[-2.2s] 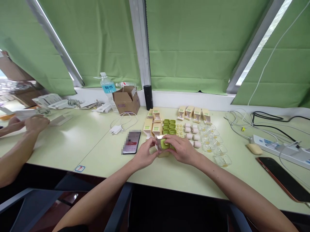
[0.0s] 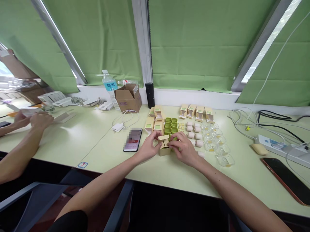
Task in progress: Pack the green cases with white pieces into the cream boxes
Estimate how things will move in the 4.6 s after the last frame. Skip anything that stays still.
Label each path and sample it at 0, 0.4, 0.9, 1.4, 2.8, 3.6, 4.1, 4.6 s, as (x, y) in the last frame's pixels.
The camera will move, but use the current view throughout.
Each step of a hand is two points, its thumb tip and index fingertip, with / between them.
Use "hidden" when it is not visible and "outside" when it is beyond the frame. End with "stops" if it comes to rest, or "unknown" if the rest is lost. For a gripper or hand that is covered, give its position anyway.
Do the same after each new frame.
left hand: (162, 143)/(162, 138) (161, 144)/(162, 143) (158, 148)/(161, 148) (158, 148)/(160, 151) (160, 149)/(166, 136) (169, 112)/(170, 105) (173, 117)/(173, 114) unknown
right hand: (172, 145)/(167, 147) (171, 144)/(169, 143) (171, 145)/(167, 146) (173, 149)/(167, 151) (179, 144)/(174, 141) (187, 153)/(181, 150) (184, 154)/(178, 150) (184, 155)/(178, 151)

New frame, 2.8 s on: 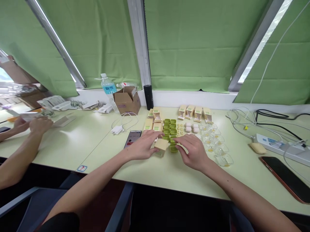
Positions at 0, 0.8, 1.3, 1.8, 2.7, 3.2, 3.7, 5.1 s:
cream box: (161, 146) hidden hidden hidden (170, 108) stops
green case lid: (173, 148) (173, 148) (173, 148) (173, 148) (173, 148) (174, 148) (172, 131) (174, 134)
left hand: (159, 150)/(165, 137) (168, 113)/(169, 107) (172, 118)/(172, 115) unknown
right hand: (178, 145)/(173, 142) (186, 154)/(180, 151) (183, 155)/(177, 151) (183, 155)/(177, 152) (195, 137)/(192, 138) (187, 135)/(185, 136) (184, 141)/(181, 143) (190, 132)/(188, 133)

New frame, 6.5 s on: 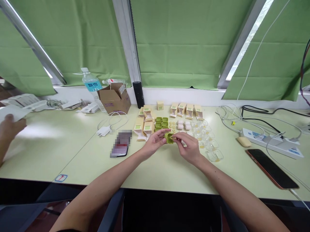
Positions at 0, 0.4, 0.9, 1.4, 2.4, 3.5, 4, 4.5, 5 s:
small cream ring handle: (172, 138) (172, 138) (172, 138) (172, 138) (166, 136) hidden hidden hidden hidden
left hand: (167, 140)/(170, 131) (169, 143)/(171, 132) (170, 145)/(172, 134) (169, 140)/(165, 132) (167, 135)/(166, 136) (167, 140)/(172, 134) stops
right hand: (176, 139)/(171, 138) (175, 139)/(171, 140) (173, 140)/(170, 143) (176, 140)/(171, 137) (173, 141)/(172, 131) (172, 143)/(168, 140) (172, 142)/(168, 140) (173, 142)/(169, 141) (173, 142)/(168, 139)

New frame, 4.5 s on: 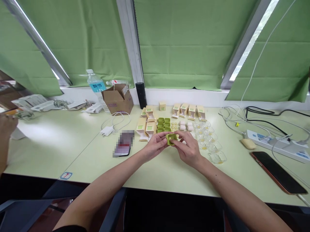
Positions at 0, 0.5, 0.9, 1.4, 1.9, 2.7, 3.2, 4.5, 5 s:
green case lid: (171, 139) (171, 139) (170, 137) (166, 132) (166, 132) (168, 136) stops
white piece: hidden hidden hidden (193, 153) (183, 138) (173, 137) (173, 137) (169, 140) (169, 139)
left hand: (168, 140)/(173, 134) (169, 140)/(173, 133) (167, 138)/(170, 131) (163, 133)/(165, 127) (164, 132)/(165, 126) (168, 137)/(170, 130) (172, 144)/(171, 130) (170, 139)/(172, 132) (171, 140)/(172, 132)
right hand: (175, 142)/(171, 142) (175, 143)/(170, 139) (175, 142)/(172, 135) (193, 153)/(193, 150) (183, 141)/(181, 138) (172, 137)/(169, 136) (172, 137)/(168, 137) (172, 142)/(169, 137) (171, 142)/(168, 134)

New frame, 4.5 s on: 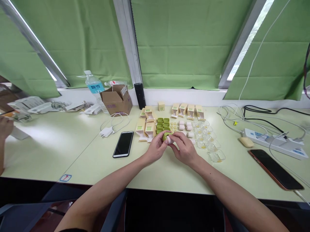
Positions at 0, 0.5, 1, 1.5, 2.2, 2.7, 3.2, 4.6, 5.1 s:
green case lid: (166, 137) (166, 136) (166, 137) (166, 137) (163, 131) (164, 131) (163, 132) (168, 134) (170, 136)
small cream ring handle: hidden hidden hidden hidden (159, 132) (160, 132) (159, 132) (165, 132) (166, 133)
white piece: (169, 140) (169, 139) (168, 139) (169, 139) (166, 131) (168, 132) (168, 132) (171, 137) (171, 140)
clear plastic case cover: (217, 156) (217, 156) (217, 156) (217, 156) (217, 157) (217, 157) (204, 142) (174, 140) (172, 142)
left hand: (170, 139)/(172, 132) (170, 140)/(172, 132) (170, 140)/(173, 136) (171, 140)/(174, 135) (165, 136)/(164, 126) (166, 138)/(163, 127) (167, 138)/(164, 127) (167, 139)/(168, 129) (169, 141)/(169, 130)
right hand: (171, 142)/(168, 137) (171, 142)/(168, 134) (170, 142)/(167, 134) (170, 142)/(167, 134) (185, 134)/(182, 129) (219, 159)/(218, 153) (210, 149)/(209, 151) (174, 139)/(174, 129) (174, 140)/(173, 130)

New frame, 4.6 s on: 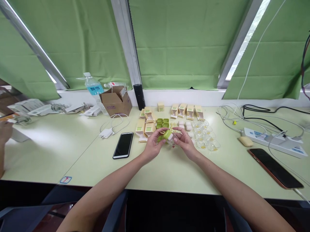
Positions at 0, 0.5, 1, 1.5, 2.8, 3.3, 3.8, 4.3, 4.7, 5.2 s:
green case lid: (168, 135) (169, 136) (171, 135) (171, 137) (174, 146) (174, 149) stops
small cream ring handle: (164, 132) (166, 133) (171, 132) (170, 132) (175, 144) (175, 146) (175, 146) (175, 146) (175, 146) hidden
clear plastic case cover: (174, 140) (172, 142) (171, 141) (171, 141) (174, 151) (174, 154) stops
cream box: (174, 111) (174, 111) (174, 111) (174, 111) (174, 111) (175, 109) (175, 108) (159, 112) (165, 116) (172, 128)
left hand: (167, 140)/(167, 129) (168, 141)/(168, 130) (169, 141)/(166, 129) (170, 142)/(168, 135) (165, 139)/(167, 139) (165, 139)/(167, 139) (162, 134)/(163, 130) (156, 116)/(153, 110) (163, 123)/(159, 115) (169, 136)/(171, 126)
right hand: (173, 139)/(173, 130) (174, 140)/(173, 130) (174, 140)/(175, 131) (172, 140)/(174, 136) (178, 147)/(175, 137) (175, 122)/(172, 121) (181, 118)/(174, 110) (175, 139)/(164, 134) (179, 134)/(174, 126) (178, 138)/(175, 130)

